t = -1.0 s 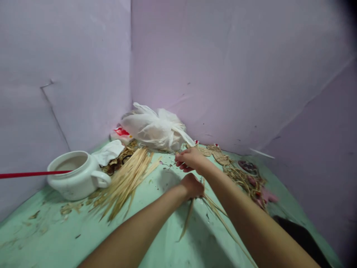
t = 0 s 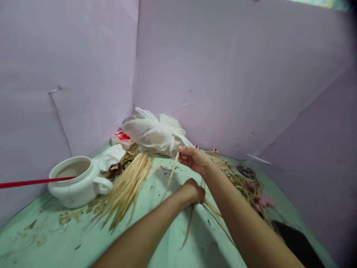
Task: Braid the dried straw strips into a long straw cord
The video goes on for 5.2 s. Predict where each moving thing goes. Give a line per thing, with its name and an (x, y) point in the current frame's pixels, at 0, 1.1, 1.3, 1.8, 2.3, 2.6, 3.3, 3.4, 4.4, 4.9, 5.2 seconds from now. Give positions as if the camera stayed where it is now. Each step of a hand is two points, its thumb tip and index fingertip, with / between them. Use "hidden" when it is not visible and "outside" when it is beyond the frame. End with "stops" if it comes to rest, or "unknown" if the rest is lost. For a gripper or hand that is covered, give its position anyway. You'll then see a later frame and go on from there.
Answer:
braided straw cord: (202, 186) (209, 183) stops
dried straw strip: (171, 176) (240, 238) (239, 238) (237, 237) (235, 235) (234, 233) (235, 233) (234, 238) (197, 220) (196, 224) (196, 225)
left hand: (205, 200)/(205, 198) (210, 195)/(204, 196) (209, 194)/(205, 196) (208, 195)/(204, 197) (208, 194)/(203, 196) (209, 194)/(205, 197) (203, 198)/(205, 201) (202, 197)/(204, 201) (209, 197)/(204, 197) (204, 195)/(202, 198) unknown
right hand: (179, 150)/(180, 150) (210, 197)/(211, 195) (209, 198)/(210, 194) (208, 195)/(211, 198) (210, 196)/(207, 195) (211, 195)/(206, 193) (212, 199)/(209, 200) (209, 201)/(206, 203) (206, 194)/(210, 199) (207, 196)/(209, 198) (210, 199)/(207, 196)

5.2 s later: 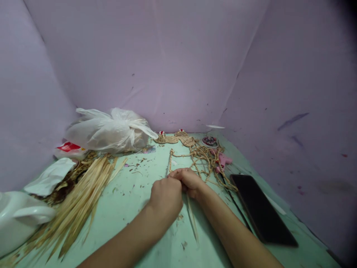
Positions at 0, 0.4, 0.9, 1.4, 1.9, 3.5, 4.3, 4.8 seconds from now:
right hand: (173, 181)/(169, 179) (172, 181)/(173, 182) (175, 185)/(174, 181) (175, 183)/(172, 183) (170, 193)/(167, 189) (172, 182)/(171, 183) (180, 188)/(176, 187) unknown

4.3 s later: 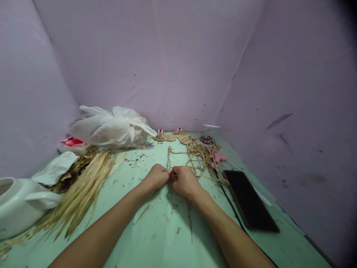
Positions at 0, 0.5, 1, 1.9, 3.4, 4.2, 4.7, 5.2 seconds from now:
left hand: (167, 180)/(167, 181) (169, 177)/(168, 178) (169, 176)/(167, 176) (166, 170)/(167, 173) (167, 181)/(165, 182) (164, 176)/(162, 179) (167, 181)/(164, 185) (165, 182)/(165, 186)

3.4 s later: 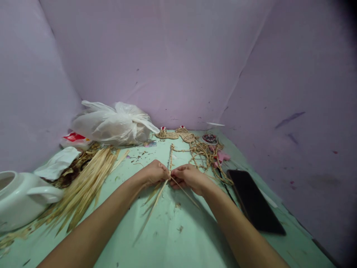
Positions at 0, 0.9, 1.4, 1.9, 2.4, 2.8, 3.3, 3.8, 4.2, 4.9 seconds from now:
left hand: (170, 178)/(167, 180) (167, 173)/(165, 177) (170, 179)/(167, 183) (167, 180)/(168, 183) (167, 180)/(165, 183) (166, 182)/(161, 186) (166, 173)/(164, 177) (167, 182)/(167, 184) stops
right hand: (174, 174)/(173, 177) (172, 179)/(171, 179) (172, 179)/(171, 181) (170, 190)/(169, 188) (174, 173)/(173, 178) (172, 180)/(172, 180) (171, 181)/(170, 181) (172, 184)/(170, 181) (176, 183)/(174, 185) (170, 177)/(169, 180)

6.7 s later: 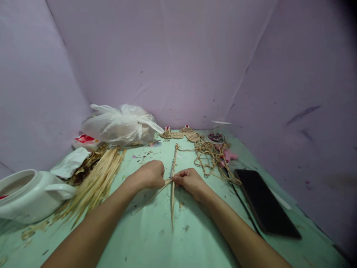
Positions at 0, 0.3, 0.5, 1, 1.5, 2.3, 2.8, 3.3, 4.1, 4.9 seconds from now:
dried straw strip: (150, 195) (145, 195) (144, 197) (142, 207) (197, 220) (198, 206) (196, 208) (227, 218) (199, 200) hidden
left hand: (159, 182)/(159, 185) (157, 183)/(161, 187) (160, 185)/(163, 187) (171, 181)/(162, 184) (178, 181)/(170, 182) (180, 179)/(171, 180) (170, 181)/(170, 182) (173, 180)/(171, 179) (174, 179)/(172, 181) (164, 182)/(162, 186)
right hand: (174, 180)/(176, 185) (174, 179)/(175, 185) (174, 180)/(176, 185) (174, 179)/(176, 184) (174, 179)/(172, 182) (175, 179)/(178, 181) (177, 179)/(175, 185) (176, 191)/(174, 189) unknown

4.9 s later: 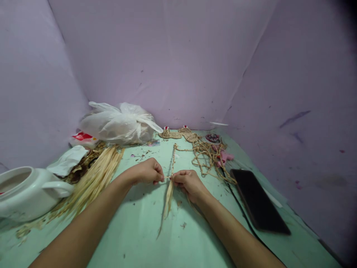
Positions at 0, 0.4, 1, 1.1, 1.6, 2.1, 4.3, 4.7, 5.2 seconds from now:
left hand: (163, 180)/(161, 185) (152, 165)/(150, 167) (168, 181)/(164, 185) (169, 184)/(166, 188) (171, 173)/(172, 175) (168, 182)/(168, 184) (180, 199)/(181, 199) (175, 185)/(173, 191) (173, 190)/(172, 189)
right hand: (173, 180)/(172, 180) (172, 179)/(172, 179) (171, 179)/(171, 180) (172, 179)/(171, 180) (171, 178)/(172, 179) (175, 181)/(171, 183) (175, 185)/(176, 184) (172, 184)/(174, 186) (178, 191)/(176, 192)

